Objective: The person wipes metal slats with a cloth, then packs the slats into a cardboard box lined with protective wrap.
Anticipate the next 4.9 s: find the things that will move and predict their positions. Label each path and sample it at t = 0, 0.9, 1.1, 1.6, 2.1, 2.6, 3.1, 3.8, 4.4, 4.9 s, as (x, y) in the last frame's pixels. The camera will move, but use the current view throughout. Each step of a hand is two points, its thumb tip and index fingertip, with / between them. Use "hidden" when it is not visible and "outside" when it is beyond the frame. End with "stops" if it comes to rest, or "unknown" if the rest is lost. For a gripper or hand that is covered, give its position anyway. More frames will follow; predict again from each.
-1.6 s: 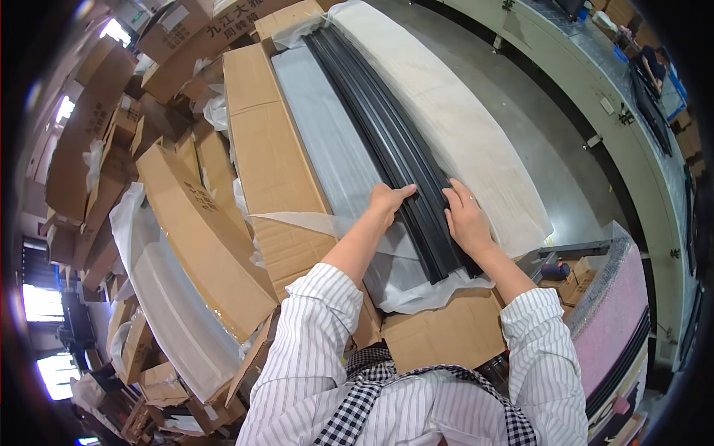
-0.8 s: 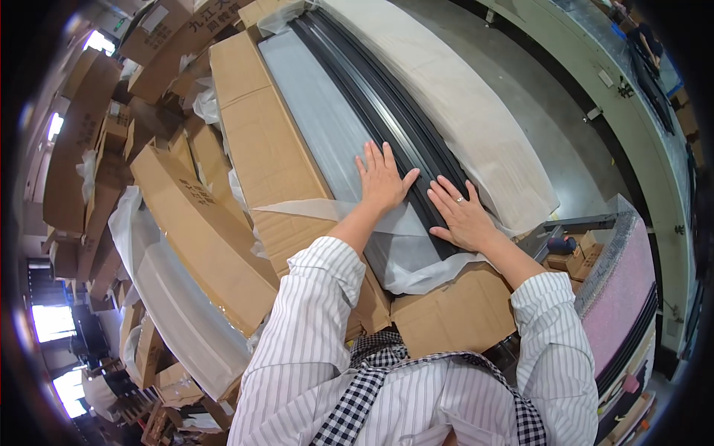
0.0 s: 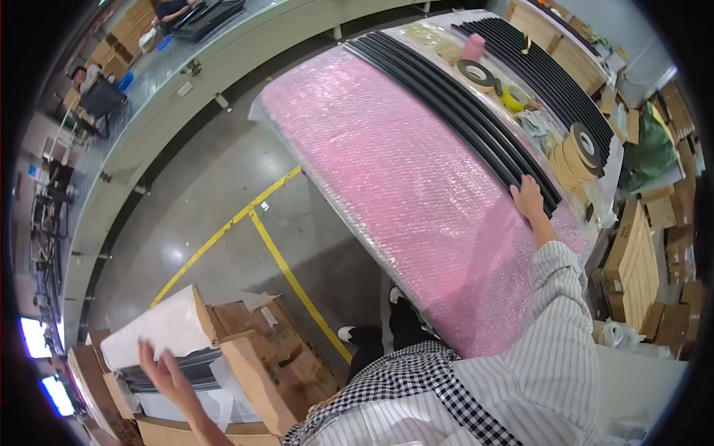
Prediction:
bundle of black metal slats: (469, 111) (494, 127) (491, 127) (484, 125) (465, 128) (180, 354) outside (162, 438) (163, 423) (170, 421)
left hand: (170, 352)/(151, 342) (495, 202)/(487, 209) (497, 201)/(488, 207) (488, 207)/(479, 208) (468, 214)/(464, 214) (359, 275)/(359, 259) (202, 430)/(202, 421) (203, 416)/(206, 413) (207, 410)/(214, 408) (213, 415)/(222, 412)
right hand: (510, 188)/(521, 175) (522, 190)/(528, 185) (511, 194)/(517, 191) (504, 207)/(498, 199) (482, 217)/(472, 208) (386, 270)/(367, 244) (202, 425)/(195, 412) (198, 412)/(197, 407) (207, 407)/(207, 402) (214, 405)/(212, 400)

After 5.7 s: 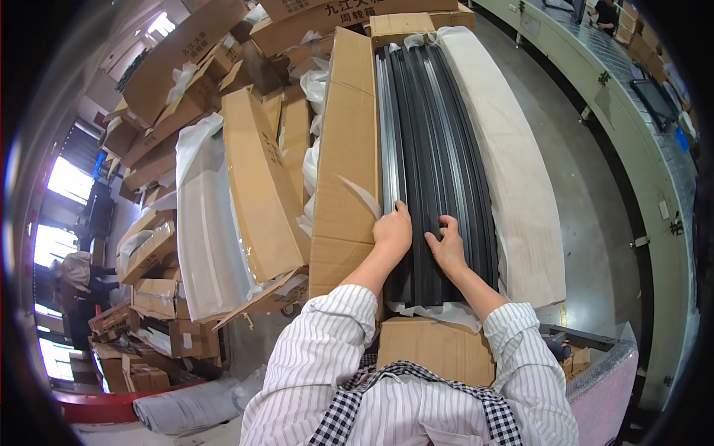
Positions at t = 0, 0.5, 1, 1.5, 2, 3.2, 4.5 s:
bundle of black metal slats: (419, 169) (411, 171) (401, 157) (409, 166) (414, 160) stops
white protective wrap sheet: (515, 158) (515, 158) (515, 158) (515, 158) (515, 158) (515, 158) (441, 186)
left hand: (400, 220)/(395, 211) (406, 224)/(407, 201) (415, 228)/(408, 208) (407, 218)/(397, 203) (420, 182)/(401, 157) (449, 206)/(442, 172) (493, 303)/(529, 218)
right hand: (427, 235)/(442, 220) (427, 232)/(440, 221) (417, 221)/(419, 196) (409, 230)/(417, 202) (406, 232)/(419, 200) (585, 277)/(583, 276) (372, 296)/(371, 279)

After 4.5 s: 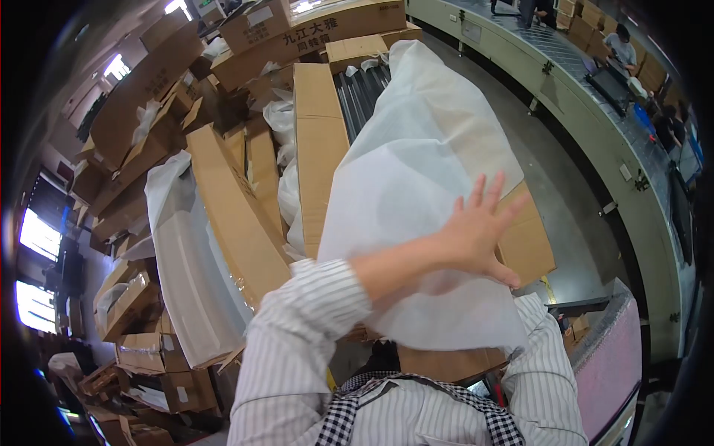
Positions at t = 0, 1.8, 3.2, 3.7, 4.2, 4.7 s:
single black metal slat: hidden outside (594, 435) (590, 382) (596, 254) (618, 168)
white protective wrap sheet: (422, 190) (361, 181) (367, 157) stops
left hand: (502, 271)/(514, 191) (239, 127)/(235, 117) (566, 430)/(583, 428) (578, 345)/(600, 346) (536, 249)/(551, 235) (556, 195)/(559, 181)
right hand: (381, 301)/(375, 286) (482, 296)/(490, 271) outside outside/(558, 430) (597, 309)/(609, 269) (631, 191)/(635, 165)

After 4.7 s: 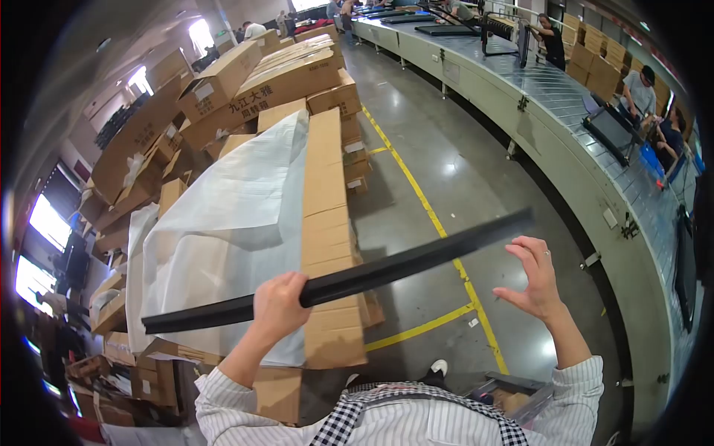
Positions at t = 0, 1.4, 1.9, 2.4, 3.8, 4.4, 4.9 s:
single black metal slat: (335, 285) (212, 211) (250, 223) (287, 235) (308, 180) (255, 182) (250, 193)
white protective wrap sheet: (229, 240) (249, 192) (246, 187) (243, 182) (246, 216) (236, 199) (236, 192)
left hand: (305, 297)/(304, 284) (243, 228)/(227, 230) unknown
right hand: (500, 290)/(510, 250) (297, 126)/(285, 110) unknown

